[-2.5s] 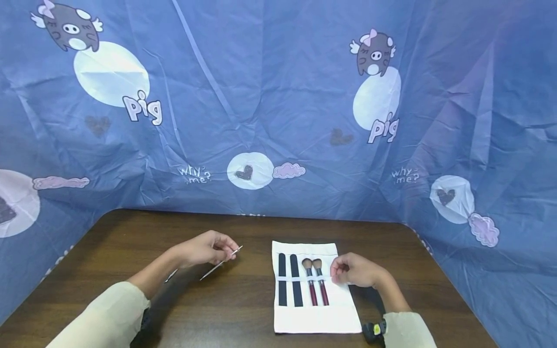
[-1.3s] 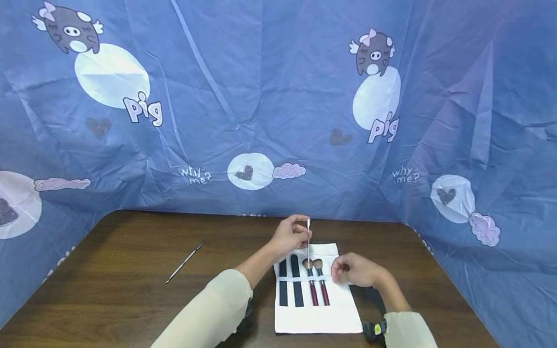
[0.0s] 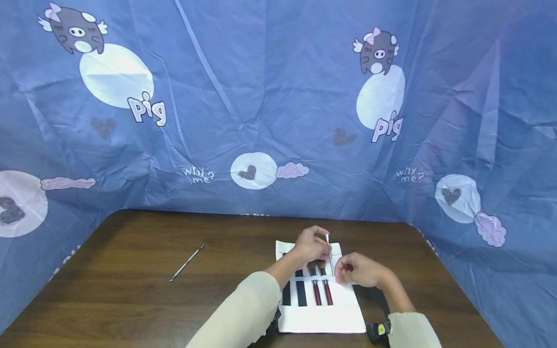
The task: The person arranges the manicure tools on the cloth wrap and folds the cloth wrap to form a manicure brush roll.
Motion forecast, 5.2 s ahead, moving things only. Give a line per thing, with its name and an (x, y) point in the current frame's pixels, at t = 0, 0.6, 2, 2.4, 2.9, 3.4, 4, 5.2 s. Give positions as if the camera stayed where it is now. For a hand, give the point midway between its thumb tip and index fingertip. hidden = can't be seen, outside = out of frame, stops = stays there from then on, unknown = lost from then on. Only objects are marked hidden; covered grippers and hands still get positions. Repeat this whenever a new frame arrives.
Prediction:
metal cuticle pusher: (331, 256) (334, 274) (336, 285) stops
metal cuticle pusher: (187, 262) (187, 262) (187, 262) (187, 262) (187, 262) (187, 262) (187, 262) (226, 248)
left hand: (323, 239) (324, 248) (310, 244) (263, 228) (214, 231) (206, 242) (201, 248) (236, 230)

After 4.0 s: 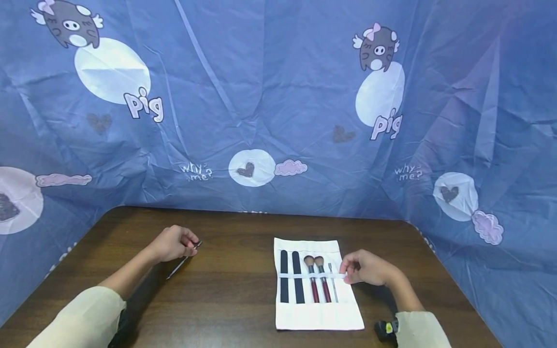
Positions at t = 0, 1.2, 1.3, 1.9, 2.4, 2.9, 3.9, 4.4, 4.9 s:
metal cuticle pusher: (184, 260) (224, 246) (232, 245) (284, 237) (323, 247) (333, 247) (337, 266) (342, 279) (340, 278)
left hand: (199, 245) (234, 227) (241, 225) (283, 219) (317, 226) (324, 226) (327, 244) (330, 255) (324, 248)

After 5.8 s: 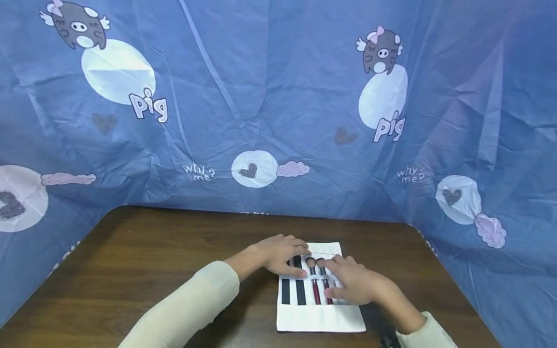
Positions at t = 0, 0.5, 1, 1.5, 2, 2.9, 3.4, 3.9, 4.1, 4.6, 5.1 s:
metal cuticle pusher: (335, 284) (335, 284) (324, 273) (309, 268) (309, 269) (296, 266) (290, 270) stops
metal cuticle pusher: (342, 279) (342, 279) (325, 266) (314, 261) (313, 262) (293, 258) (288, 262) stops
white cloth wrap: (317, 286) (316, 287) (307, 287) (299, 287) (301, 285) (290, 287) (284, 292) (284, 292) (283, 292) (283, 285) (285, 280)
left hand: (306, 258) (302, 260) (286, 266) (277, 269) (272, 274) (262, 293) (256, 300) (256, 302) (258, 308) (253, 307) (255, 285)
right hand: (315, 272) (302, 295) (308, 297) (306, 291) (297, 303) (302, 303) (297, 312) (301, 315) (304, 313) (311, 301) (312, 279)

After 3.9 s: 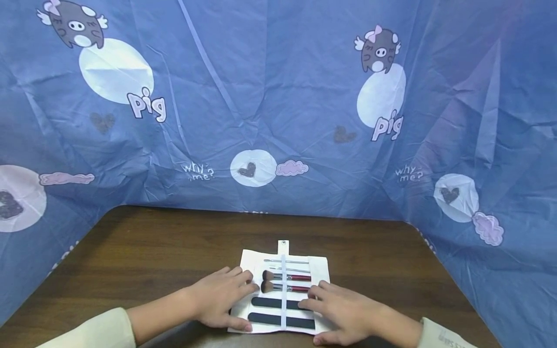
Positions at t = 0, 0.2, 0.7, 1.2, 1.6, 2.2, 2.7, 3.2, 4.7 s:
white cloth wrap: (283, 291) (283, 290) (282, 284) (284, 278) (284, 277) (284, 277) (284, 277) (284, 276) (284, 263)
left hand: (255, 301) (257, 306) (253, 306) (254, 283) (254, 275) (245, 274) (249, 271) (258, 280) (255, 252)
right hand: (301, 314) (303, 312) (310, 299) (311, 278) (312, 272) (315, 275) (314, 273) (307, 283) (308, 251)

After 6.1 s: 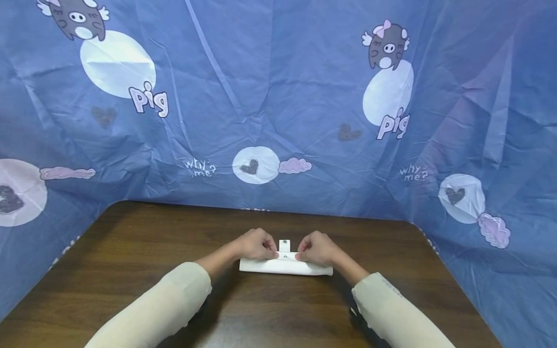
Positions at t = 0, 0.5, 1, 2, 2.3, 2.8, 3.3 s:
right hand: (295, 251) (285, 242) (285, 237) (283, 249) stops

